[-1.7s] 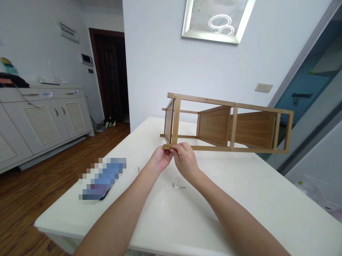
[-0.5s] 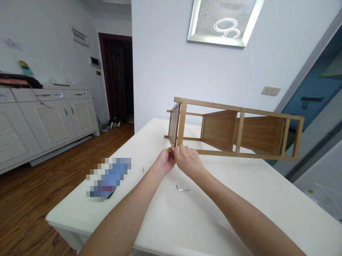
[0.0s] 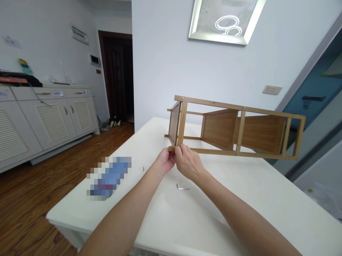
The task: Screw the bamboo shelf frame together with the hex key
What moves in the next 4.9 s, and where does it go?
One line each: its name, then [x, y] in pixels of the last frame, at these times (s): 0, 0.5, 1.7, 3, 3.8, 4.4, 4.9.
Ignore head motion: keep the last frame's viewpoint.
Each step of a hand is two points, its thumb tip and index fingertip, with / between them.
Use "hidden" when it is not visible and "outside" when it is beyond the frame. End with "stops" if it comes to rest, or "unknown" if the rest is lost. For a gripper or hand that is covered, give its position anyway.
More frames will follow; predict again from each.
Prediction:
silver L-shaped hex key: [182, 188] [182, 188] [182, 188] [182, 188] [182, 188] [180, 184] [182, 173]
right hand: [178, 152]/[176, 151] [174, 151]/[179, 153] [179, 152]/[183, 153] [180, 152]/[178, 150] [176, 157]/[180, 161] [185, 184]/[182, 187] [189, 180]/[185, 167]

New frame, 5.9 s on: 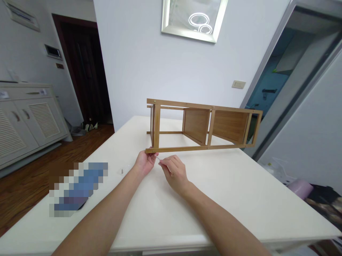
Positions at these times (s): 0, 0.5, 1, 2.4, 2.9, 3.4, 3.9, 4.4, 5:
silver L-shaped hex key: [159, 159] [157, 157] [157, 156] [157, 160] [156, 173] [157, 179] [158, 178] [162, 169] [158, 156]
left hand: [152, 150]/[152, 147] [154, 151]/[154, 149] [154, 150]/[154, 149] stops
right hand: [162, 163]/[159, 163] [160, 161]/[156, 161] [160, 162]/[155, 160] [160, 161]/[159, 164] [158, 174]/[159, 177] [163, 184]/[157, 185] [162, 185]/[157, 184] [169, 169]/[168, 173] [163, 160]/[160, 162]

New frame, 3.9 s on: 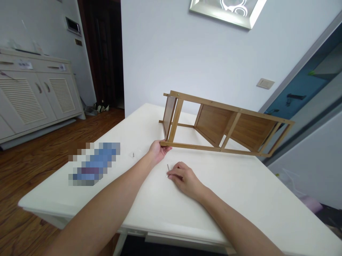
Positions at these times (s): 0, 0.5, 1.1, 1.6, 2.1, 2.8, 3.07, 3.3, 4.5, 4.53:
silver L-shaped hex key: [169, 169] [175, 161] [173, 147] [174, 148] [173, 148] [174, 150] [173, 149] [174, 149] [176, 151] [176, 151]
right hand: [172, 176]/[167, 174] [182, 162]/[180, 165] [177, 152]/[173, 153] [178, 152]/[174, 153] [176, 155]/[170, 149] [176, 155]/[173, 151] [176, 155]/[172, 151] [174, 155]/[172, 154] [175, 152]/[179, 157] [175, 151]/[178, 157]

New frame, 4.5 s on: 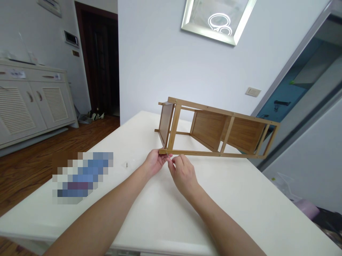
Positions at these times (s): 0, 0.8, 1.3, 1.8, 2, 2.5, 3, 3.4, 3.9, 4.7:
silver L-shaped hex key: [170, 159] [167, 159] [166, 159] [166, 161] [166, 160] [167, 161] [167, 158] [168, 157] [175, 151] [179, 157]
right hand: [169, 160]/[173, 165] [169, 162]/[170, 165] [168, 164]/[168, 165] [171, 168]/[168, 167] [170, 169]/[168, 168] [168, 165]/[166, 170] [169, 162]/[166, 160] [169, 162]/[168, 162] [182, 155]/[178, 152] [182, 157]/[179, 153]

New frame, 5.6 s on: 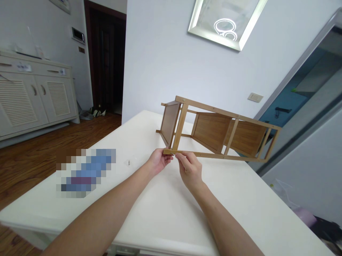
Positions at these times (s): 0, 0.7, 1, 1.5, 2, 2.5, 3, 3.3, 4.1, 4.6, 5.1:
bamboo shelf frame: [220, 130] [219, 130] [219, 130] [219, 130] [219, 131] [219, 130] [219, 130] [219, 129] [220, 135] [213, 136] [203, 139]
left hand: [169, 149]/[172, 149] [169, 150]/[172, 148] [169, 149]/[171, 148] [169, 148]/[172, 149] [169, 148]/[172, 149] [170, 150]/[171, 151] [170, 151]/[170, 150] [170, 153]/[170, 150] [167, 152]/[167, 150] [152, 143]/[155, 146] unknown
right hand: [180, 157]/[175, 154] [181, 158]/[173, 153] [179, 158]/[172, 152] [180, 157]/[173, 154] [179, 157]/[173, 155] [177, 154]/[177, 154] [175, 158]/[177, 157] [176, 156]/[177, 158] [172, 159]/[170, 162] [191, 159]/[188, 162] [185, 164]/[181, 164]

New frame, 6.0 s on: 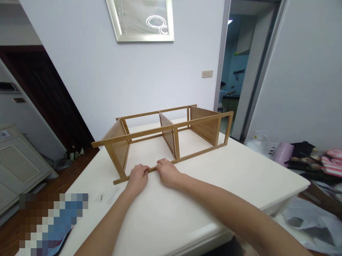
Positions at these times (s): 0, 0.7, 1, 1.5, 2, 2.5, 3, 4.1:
silver L-shaped hex key: hidden [182, 154] [187, 160] [185, 162] [180, 163] [181, 156] [180, 162] [178, 160]
left hand: [145, 172]/[150, 170] [172, 162]/[171, 165] [173, 160]/[171, 162] [172, 158]/[170, 157] [174, 166]/[174, 165] [168, 159]/[171, 162] stops
right hand: [161, 171]/[159, 172] [186, 157]/[184, 158] [188, 161]/[188, 162] [187, 157]/[187, 160] [183, 156]/[183, 159] [183, 155]/[183, 157] [185, 169]/[180, 166] [185, 164]/[180, 162]

